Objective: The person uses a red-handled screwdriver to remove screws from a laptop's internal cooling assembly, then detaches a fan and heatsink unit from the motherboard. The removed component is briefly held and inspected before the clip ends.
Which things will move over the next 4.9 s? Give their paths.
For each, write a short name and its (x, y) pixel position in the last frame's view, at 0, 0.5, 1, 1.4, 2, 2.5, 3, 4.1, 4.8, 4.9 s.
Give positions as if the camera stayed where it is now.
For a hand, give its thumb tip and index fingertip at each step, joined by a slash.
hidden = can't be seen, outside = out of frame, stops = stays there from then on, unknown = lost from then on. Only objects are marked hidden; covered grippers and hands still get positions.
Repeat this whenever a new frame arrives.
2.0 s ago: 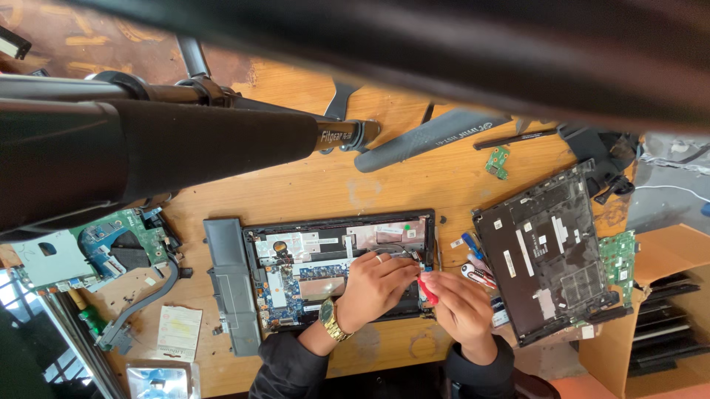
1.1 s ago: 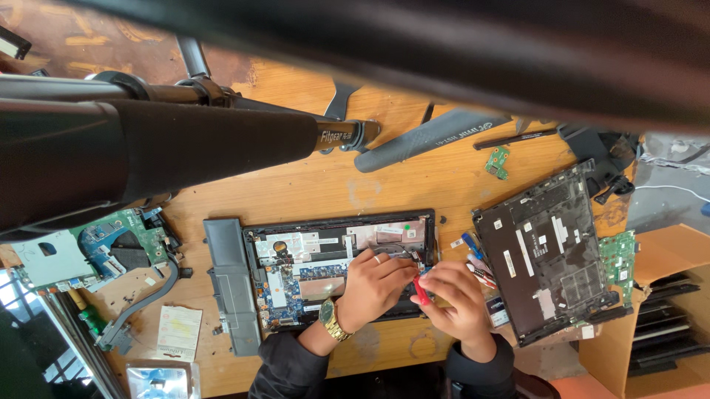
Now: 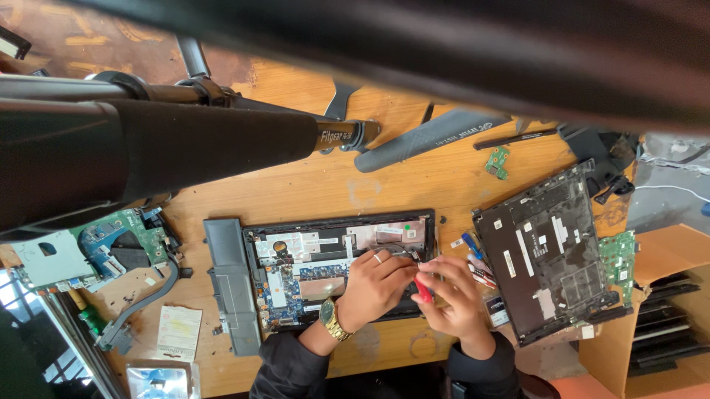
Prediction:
red-handled screwdriver: (423, 290) (427, 297) (423, 291) (428, 295) (429, 291) (430, 289) (425, 291) (431, 290) (444, 281) (446, 280)
right hand: (416, 292)/(421, 275) (415, 292)/(418, 283) (418, 291)/(423, 283) (415, 292)/(424, 282) (422, 288)/(431, 275) (418, 295)/(431, 279) (419, 294)/(426, 285) (437, 283)/(429, 276) (457, 284)/(451, 265) (455, 281)/(452, 262)

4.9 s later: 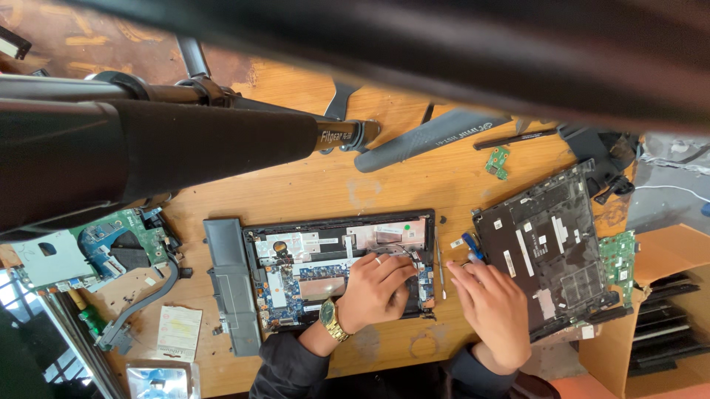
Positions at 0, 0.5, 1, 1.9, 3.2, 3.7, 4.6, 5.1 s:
blue-handled screwdriver: (472, 245) (470, 239) (455, 251) (429, 288) stops
left hand: (397, 281)/(413, 271) (385, 275)/(400, 268) (384, 275)/(397, 271) (404, 283)/(416, 271) (404, 279)/(415, 268) (405, 282)/(418, 269) (412, 279)/(416, 270) (415, 276)/(412, 270)
right hand: (455, 282)/(452, 263) (463, 250)/(472, 242) (453, 256)/(460, 249) (427, 290)/(431, 288) (420, 294)/(423, 292) (424, 290)/(428, 286) (417, 295)/(428, 284) (416, 298)/(428, 288)

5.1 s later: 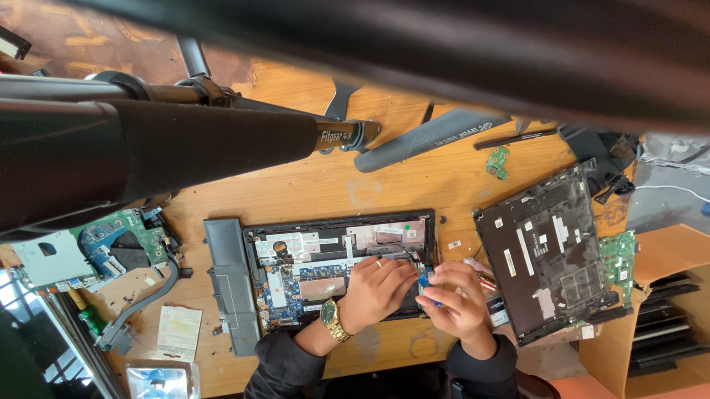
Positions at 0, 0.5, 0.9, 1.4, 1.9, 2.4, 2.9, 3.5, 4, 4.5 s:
blue-handled screwdriver: (427, 288) (427, 291) (428, 293) (425, 290) (429, 291) (426, 289) (422, 291) (431, 315) (425, 307) (426, 310)
left hand: (415, 276)/(412, 270) (415, 276)/(414, 264) (410, 279)/(416, 268) (408, 279)/(417, 265) (408, 280)/(418, 267) (409, 279)/(418, 267) (407, 278)/(416, 266) (424, 301)/(423, 298) (418, 310)/(416, 302) (420, 311)/(415, 304)
right hand: (417, 298)/(429, 288) (418, 294)/(427, 286) (416, 295)/(424, 287) (421, 293)/(428, 285) (430, 291)/(438, 282) (422, 300)/(431, 287) (421, 301)/(429, 290) (429, 314)/(430, 307) (426, 315)/(426, 309) (427, 324)/(427, 318)

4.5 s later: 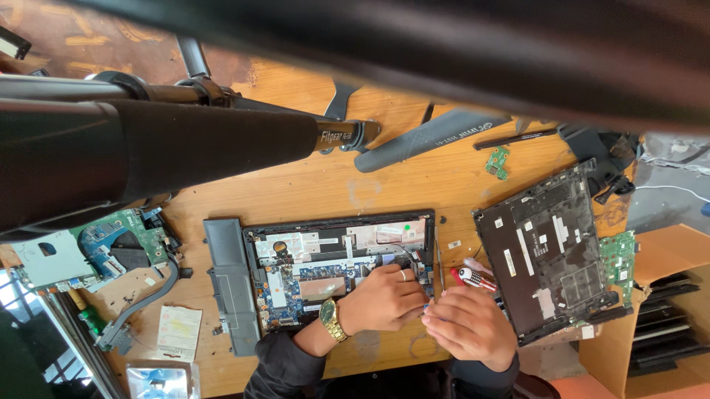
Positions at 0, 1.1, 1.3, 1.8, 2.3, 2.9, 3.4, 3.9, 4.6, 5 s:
right hand: (427, 325)/(428, 318) (431, 335)/(429, 327) (435, 340)/(426, 332) (429, 338)/(424, 330) (433, 335)/(426, 328) (428, 344)/(427, 331) (424, 337)/(426, 320) (426, 324)/(424, 315) (423, 331)/(427, 314) (432, 328)/(425, 316)

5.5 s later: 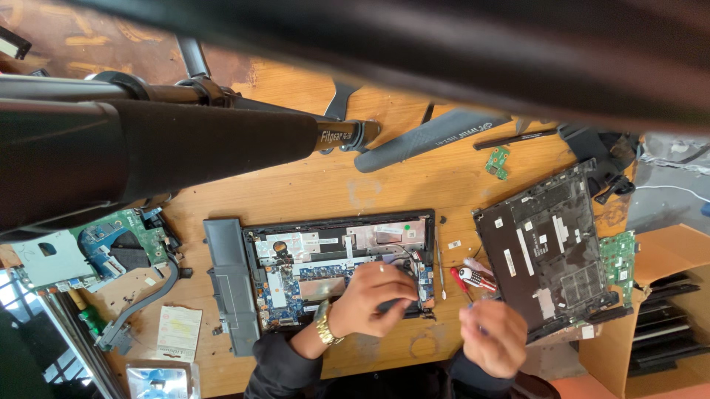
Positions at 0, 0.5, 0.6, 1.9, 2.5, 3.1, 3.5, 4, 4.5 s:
blue-handled screwdriver: (475, 321) (461, 237) (462, 239) stops
left hand: (404, 300)/(411, 299) (356, 289)/(361, 280) (355, 291)/(358, 280) (379, 311)/(364, 284) (368, 297)/(366, 284) (369, 288)/(369, 270) (362, 290)/(373, 272) (354, 291)/(366, 280) (288, 300)/(288, 293)
right hand: (462, 316)/(465, 323) (459, 250)/(452, 236) (456, 253)/(449, 238) (412, 282)/(413, 269) (412, 274)/(410, 265) (411, 269)/(409, 260) (410, 269)/(408, 259) (422, 269)/(422, 256) (450, 268)/(462, 266)

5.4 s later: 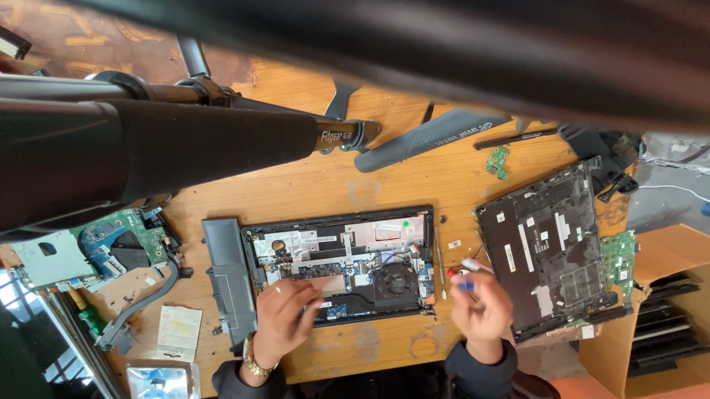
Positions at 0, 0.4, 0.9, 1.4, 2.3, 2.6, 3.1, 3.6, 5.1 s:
red-handled screwdriver: (453, 275) (453, 275) (453, 275) (453, 275) (453, 275) (453, 275) (453, 275) hidden (341, 327)
blue-handled screwdriver: (465, 286) (372, 339) (344, 319) (342, 320) (340, 329) (342, 327) (347, 337) (442, 261) (456, 248)
left hand: (320, 301)/(314, 294) (313, 290)/(311, 285) (317, 293)/(319, 285) (325, 314)/(336, 300) (331, 312)/(336, 302) (333, 311)/(336, 302) (327, 322)/(340, 311) (341, 310)/(339, 296) (332, 312)/(337, 302)
right hand: (456, 289)/(484, 279) (360, 345)/(370, 343) (334, 315)/(336, 321) (341, 319)/(328, 329) (336, 334)/(324, 340) (344, 328)/(331, 338) (349, 343)/(339, 355) (443, 270)/(446, 256) (336, 336)/(346, 329)

